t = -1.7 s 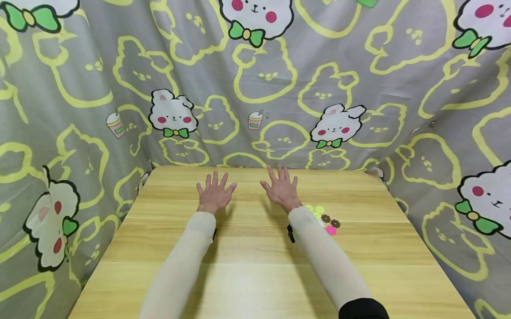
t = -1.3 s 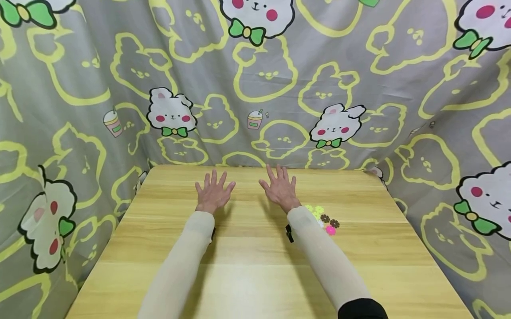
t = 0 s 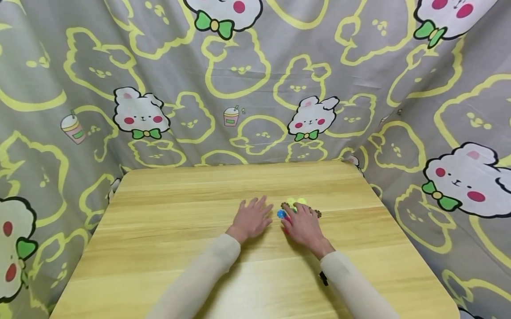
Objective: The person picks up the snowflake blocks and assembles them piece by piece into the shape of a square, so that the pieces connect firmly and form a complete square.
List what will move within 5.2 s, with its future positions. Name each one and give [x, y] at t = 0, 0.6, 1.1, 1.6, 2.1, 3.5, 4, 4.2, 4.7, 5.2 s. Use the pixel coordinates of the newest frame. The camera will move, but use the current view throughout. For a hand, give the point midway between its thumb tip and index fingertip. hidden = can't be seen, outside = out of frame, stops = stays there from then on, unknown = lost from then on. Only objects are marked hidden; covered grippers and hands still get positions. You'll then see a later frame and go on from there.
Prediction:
light blue snowflake block: [281, 214] [282, 214] [275, 221] [268, 229] [256, 222] [243, 223] [243, 224] [243, 224] [240, 224] [230, 219]
pink snowflake block: hidden [288, 230] [290, 234] [289, 235] [276, 224] [252, 221] [252, 222] [251, 223] [248, 224] [238, 218]
left hand: [272, 212] [284, 224] [273, 227] [267, 230] [256, 221] [242, 221] [242, 223] [243, 224] [240, 222] [230, 217]
right hand: [282, 214] [289, 235] [291, 238] [290, 240] [274, 229] [251, 225] [251, 226] [251, 227] [247, 227] [276, 219]

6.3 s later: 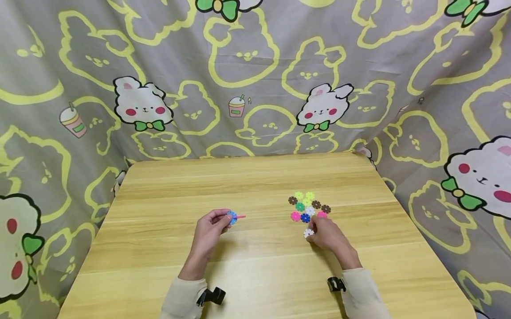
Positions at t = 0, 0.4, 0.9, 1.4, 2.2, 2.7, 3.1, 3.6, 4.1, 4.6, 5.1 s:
light blue snowflake block: [232, 218] [233, 218] [236, 221] [239, 225] [241, 224] [240, 226] [237, 227] [231, 225] stops
pink snowflake block: [240, 217] [242, 217] [245, 220] [248, 224] [250, 224] [248, 223] [245, 224] [240, 222] stops
white snowflake block: [308, 233] [294, 222] [261, 218] [257, 222] [258, 223] [256, 222] [254, 221] [249, 219] stops
light green snowflake block: [320, 231] [320, 231] [320, 231] [320, 231] [320, 231] [320, 231] [320, 231] [320, 231] [321, 234] [321, 231] [307, 226]
left hand: [231, 215] [232, 216] [235, 220] [238, 223] [241, 223] [242, 218] [254, 222] [248, 219] stops
right hand: [309, 237] [291, 225] [260, 218] [255, 223] [255, 223] [256, 221] [255, 222] [283, 213] [323, 231] [325, 237] [309, 227]

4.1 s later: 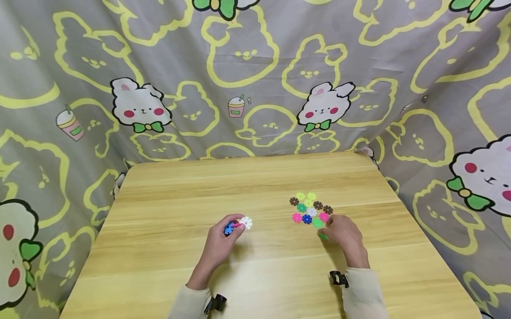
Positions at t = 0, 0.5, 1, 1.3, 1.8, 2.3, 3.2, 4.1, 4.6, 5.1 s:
light green snowflake block: [323, 236] [323, 233] [309, 228] [285, 218] [265, 220] [264, 222] [262, 225] [258, 224] stops
right hand: [325, 233] [327, 239] [311, 228] [286, 221] [265, 224] [263, 228] [262, 230] [276, 222] [317, 216] [322, 222]

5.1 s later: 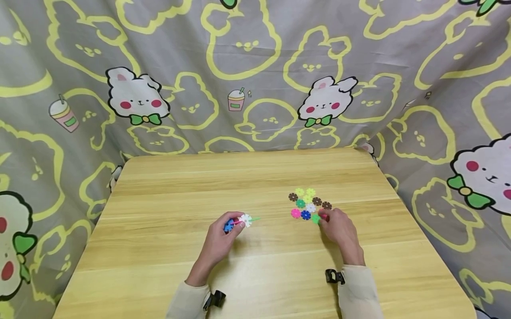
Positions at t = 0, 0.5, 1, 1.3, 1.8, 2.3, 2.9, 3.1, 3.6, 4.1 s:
light green snowflake block: [315, 218] [315, 218] [314, 220] [314, 221] [315, 222] [298, 213] [270, 216] [268, 217] [266, 217] [265, 213]
right hand: [321, 219] [321, 222] [316, 223] [315, 225] [315, 226] [297, 216] [269, 217] [267, 218] [265, 218] [265, 213]

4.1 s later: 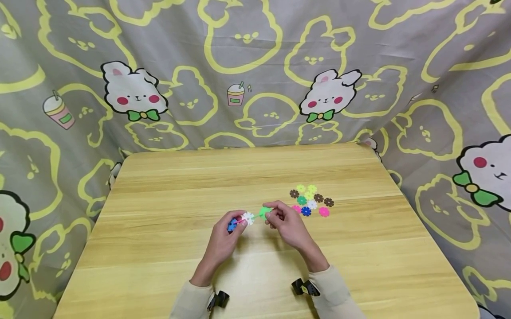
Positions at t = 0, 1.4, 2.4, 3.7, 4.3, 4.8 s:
light blue snowflake block: [232, 225] [238, 248] [230, 245] [234, 248] [235, 250] [237, 251]
pink snowflake block: [240, 221] [238, 238] [230, 235] [233, 238] [236, 239] [237, 241]
white snowflake block: [248, 218] [242, 227] [232, 224] [236, 227] [237, 228] [240, 230]
light green snowflake block: [256, 216] [242, 217] [231, 214] [235, 218] [237, 219] [240, 220]
light green snowflake block: [265, 213] [244, 208] [231, 204] [236, 207] [239, 208] [241, 209]
dark blue snowflake block: [306, 211] hidden [306, 211] [257, 205] [251, 209] [250, 211]
left hand: [247, 218] [242, 212] [230, 210] [234, 212] [237, 213] [239, 215]
right hand: [265, 212] [281, 200] [307, 213] [259, 209] [249, 213] [250, 214]

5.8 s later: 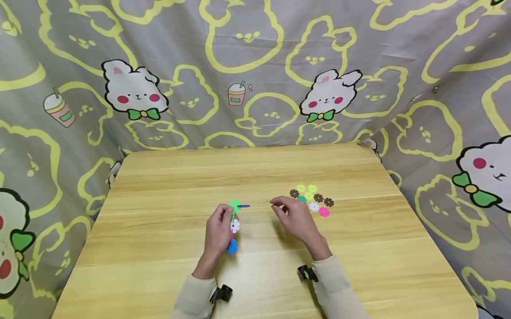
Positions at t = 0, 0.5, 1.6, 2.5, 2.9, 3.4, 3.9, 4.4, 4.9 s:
white snowflake block: [314, 206] hidden [311, 208] [289, 203] [262, 205] [257, 206] [257, 207] [257, 207] [253, 205]
right hand: [272, 206] [308, 203] [314, 210] [289, 203] [262, 204] [256, 206] stops

